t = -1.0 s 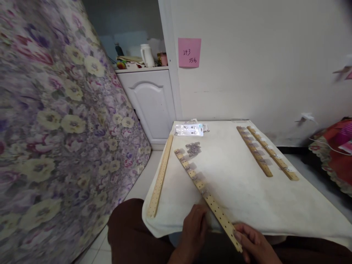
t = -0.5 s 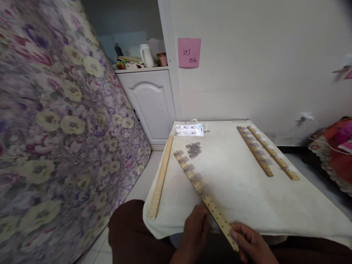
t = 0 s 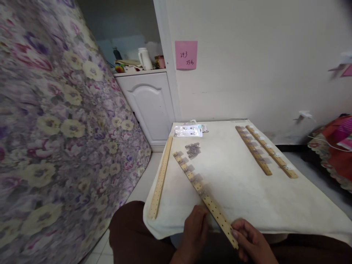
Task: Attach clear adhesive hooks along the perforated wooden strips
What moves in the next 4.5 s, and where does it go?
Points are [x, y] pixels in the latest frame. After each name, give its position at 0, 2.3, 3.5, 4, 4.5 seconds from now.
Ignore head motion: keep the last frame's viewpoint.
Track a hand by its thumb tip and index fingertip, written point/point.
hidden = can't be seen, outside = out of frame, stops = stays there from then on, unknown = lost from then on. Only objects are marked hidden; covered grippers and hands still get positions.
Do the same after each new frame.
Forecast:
clear adhesive hook: hidden hidden [225, 178] [230, 179] [227, 188]
left hand: [205, 219]/[209, 219] [192, 205]/[195, 206] [194, 201]/[197, 202] [195, 200]/[197, 201] [218, 206]/[216, 200]
right hand: [231, 228]/[233, 233] [209, 160]/[205, 158] [233, 182]/[232, 183] [236, 182]/[236, 185] [235, 192]/[234, 195]

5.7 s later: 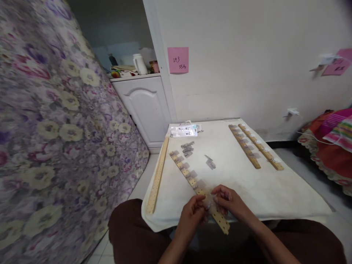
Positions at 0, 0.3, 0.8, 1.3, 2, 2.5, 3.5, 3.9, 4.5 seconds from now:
left hand: [208, 207]/[207, 199] [209, 209]/[203, 197] [199, 206]/[199, 199] [200, 205]/[202, 202] [200, 206]/[204, 198] [200, 206]/[204, 198] [199, 206]/[205, 200] [198, 204]/[203, 199] [198, 204]/[202, 201]
right hand: [213, 198]/[214, 196] [211, 197]/[211, 196] [209, 193]/[209, 193] [212, 193]/[209, 191] [212, 193]/[210, 191] [212, 193]/[210, 191] [209, 194]/[210, 193] [210, 190]/[210, 188] [214, 163]/[216, 167]

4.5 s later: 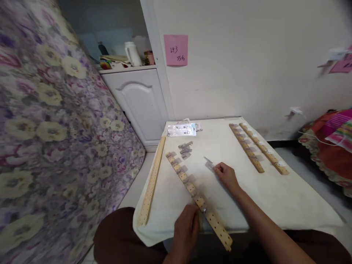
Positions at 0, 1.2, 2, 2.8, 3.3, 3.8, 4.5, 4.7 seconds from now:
clear adhesive hook: [211, 166] [211, 222] [218, 229] [223, 230] stops
left hand: [197, 216]/[202, 213] [198, 212]/[202, 225] [207, 219]/[210, 235] [216, 237]/[222, 244] [218, 230]/[225, 246] [218, 228]/[224, 247] stops
right hand: [215, 168]/[217, 172] [222, 223]/[222, 224] [223, 223]/[226, 225] [226, 220]/[229, 220] [229, 221]/[227, 216] stops

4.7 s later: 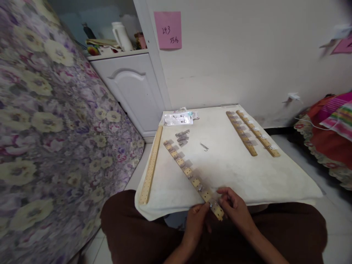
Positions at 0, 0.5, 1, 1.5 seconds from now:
left hand: [210, 201]/[215, 218] [209, 202]/[214, 217] [205, 201]/[214, 215] [206, 213]/[210, 220]
right hand: [219, 198]/[218, 194] [220, 199]/[218, 195] [226, 211]/[226, 215] [217, 212]/[217, 217]

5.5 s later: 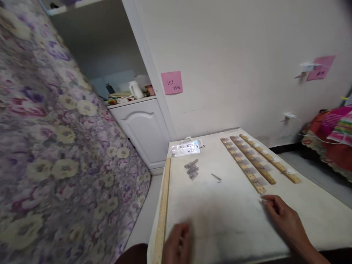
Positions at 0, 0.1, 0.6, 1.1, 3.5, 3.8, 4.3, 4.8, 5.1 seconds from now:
bare perforated wooden strip: [163, 209] [163, 207] [177, 206] [181, 206] [201, 201] [191, 192] stops
clear adhesive hook: [217, 177] [217, 177] [217, 177] [217, 177] [217, 177] [216, 177] [188, 176] [180, 179] [182, 183]
left hand: [189, 234]/[190, 229] [171, 228]/[168, 217] [182, 225]/[177, 210] [169, 203]/[171, 196] [176, 184]/[176, 178] [173, 184]/[173, 177] [175, 178]/[179, 179] [173, 176]/[174, 182] [179, 179]/[178, 186]
right hand: [265, 202]/[265, 200] [264, 202]/[264, 200] [264, 203]/[263, 200] [236, 209]/[234, 208] [230, 203]/[230, 203] [217, 178]/[218, 178] [183, 172]/[186, 176] [179, 171]/[180, 173] [178, 179]/[181, 179]

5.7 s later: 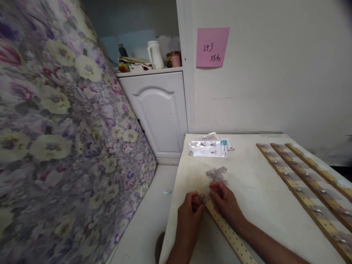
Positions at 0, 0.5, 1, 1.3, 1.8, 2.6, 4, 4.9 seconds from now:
left hand: [201, 206]/[200, 197] [201, 199]/[200, 196] [200, 198]/[201, 195] [200, 198]/[200, 195] [200, 197]/[200, 196] [201, 198]/[202, 198] [197, 211]/[199, 195] [196, 211]/[201, 197]
right hand: [212, 191]/[211, 189] [212, 193]/[209, 187] [213, 193]/[208, 186] [213, 194]/[208, 186] [213, 193]/[208, 185] [217, 191]/[212, 182] [212, 200]/[202, 195] [210, 200]/[203, 199]

